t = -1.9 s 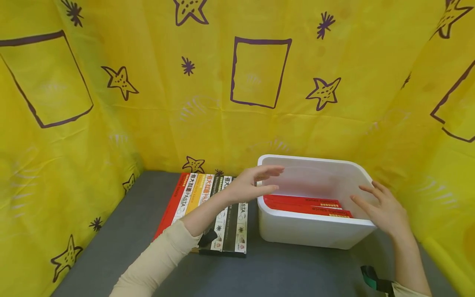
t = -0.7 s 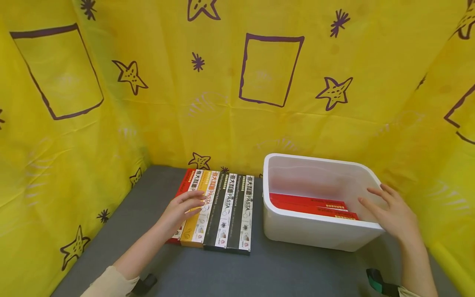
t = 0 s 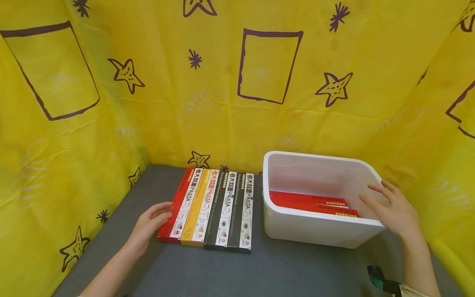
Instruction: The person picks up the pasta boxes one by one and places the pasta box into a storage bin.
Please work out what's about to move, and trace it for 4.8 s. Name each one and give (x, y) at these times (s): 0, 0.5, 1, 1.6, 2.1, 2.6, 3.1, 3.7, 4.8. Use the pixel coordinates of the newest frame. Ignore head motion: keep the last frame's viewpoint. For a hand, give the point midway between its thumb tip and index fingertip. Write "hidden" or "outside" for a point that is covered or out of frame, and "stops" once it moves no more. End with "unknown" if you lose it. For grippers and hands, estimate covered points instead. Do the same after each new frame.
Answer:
red pasta box: (181, 203) (181, 203) (183, 203) (183, 201) (183, 200) (182, 200) (180, 198) (192, 184) (240, 168)
left hand: (166, 209) (167, 218) (170, 223) (171, 223) (173, 222) (167, 221) (163, 218) (174, 205) (217, 188)

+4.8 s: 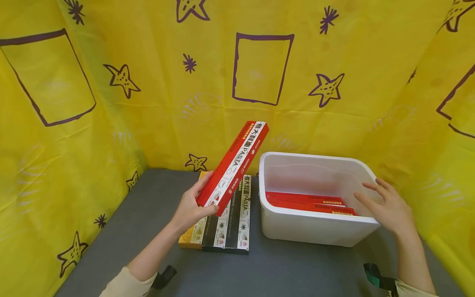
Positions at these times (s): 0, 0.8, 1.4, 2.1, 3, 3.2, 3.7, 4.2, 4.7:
red pasta box: (234, 168) (268, 174) (283, 176) (291, 182) (307, 194) stops
left hand: (213, 189) (242, 187) (259, 172) (279, 168) (271, 158) (262, 161) (236, 173) (213, 188) (197, 205)

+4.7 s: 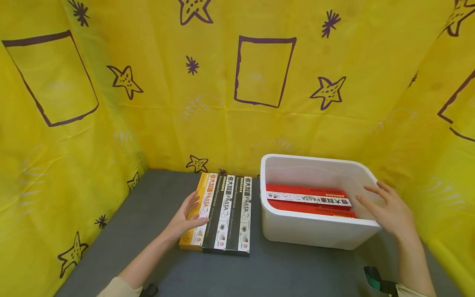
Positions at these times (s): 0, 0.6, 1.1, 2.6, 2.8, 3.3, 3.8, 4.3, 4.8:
yellow pasta box: (200, 208) (200, 208) (200, 209) (201, 207) (200, 206) (198, 205) (200, 196) (206, 187) (219, 173)
left hand: (199, 206) (189, 218) (189, 227) (188, 230) (188, 229) (185, 227) (185, 218) (190, 209) (198, 192)

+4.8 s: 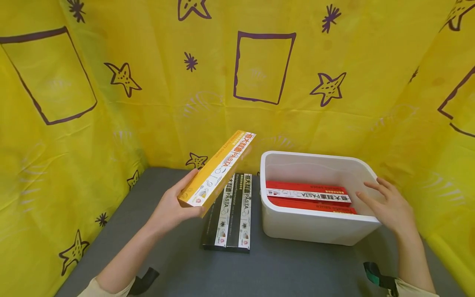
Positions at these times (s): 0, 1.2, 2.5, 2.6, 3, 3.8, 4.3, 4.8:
yellow pasta box: (219, 171) (275, 189) (316, 205) stops
left hand: (199, 190) (251, 171) (279, 174) (276, 173) (263, 173) (224, 186) (216, 207) (215, 229)

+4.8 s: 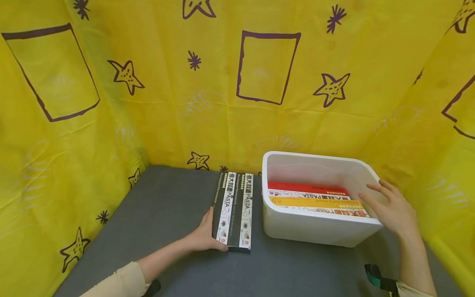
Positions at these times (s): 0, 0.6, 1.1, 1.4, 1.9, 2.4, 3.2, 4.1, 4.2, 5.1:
black pasta box: (222, 209) (222, 208) (222, 207) (221, 205) (218, 198) (216, 189) (228, 169) (255, 152) (258, 151) (303, 170)
left hand: (216, 228) (213, 230) (213, 230) (210, 228) (206, 221) (203, 213) (215, 196) (243, 179) (246, 178) (279, 180)

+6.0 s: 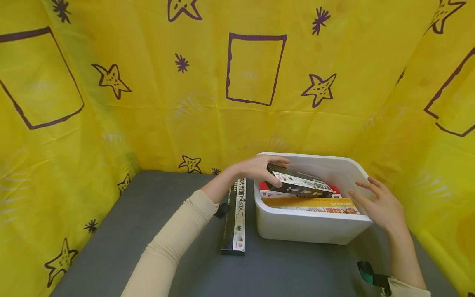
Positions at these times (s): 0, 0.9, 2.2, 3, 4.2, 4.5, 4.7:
black pasta box: (235, 214) (235, 214) (235, 214) (233, 212) (233, 211) (231, 210) (228, 207)
left hand: (285, 174) (261, 156) (225, 199) (230, 232) (228, 234) (226, 233) (223, 231)

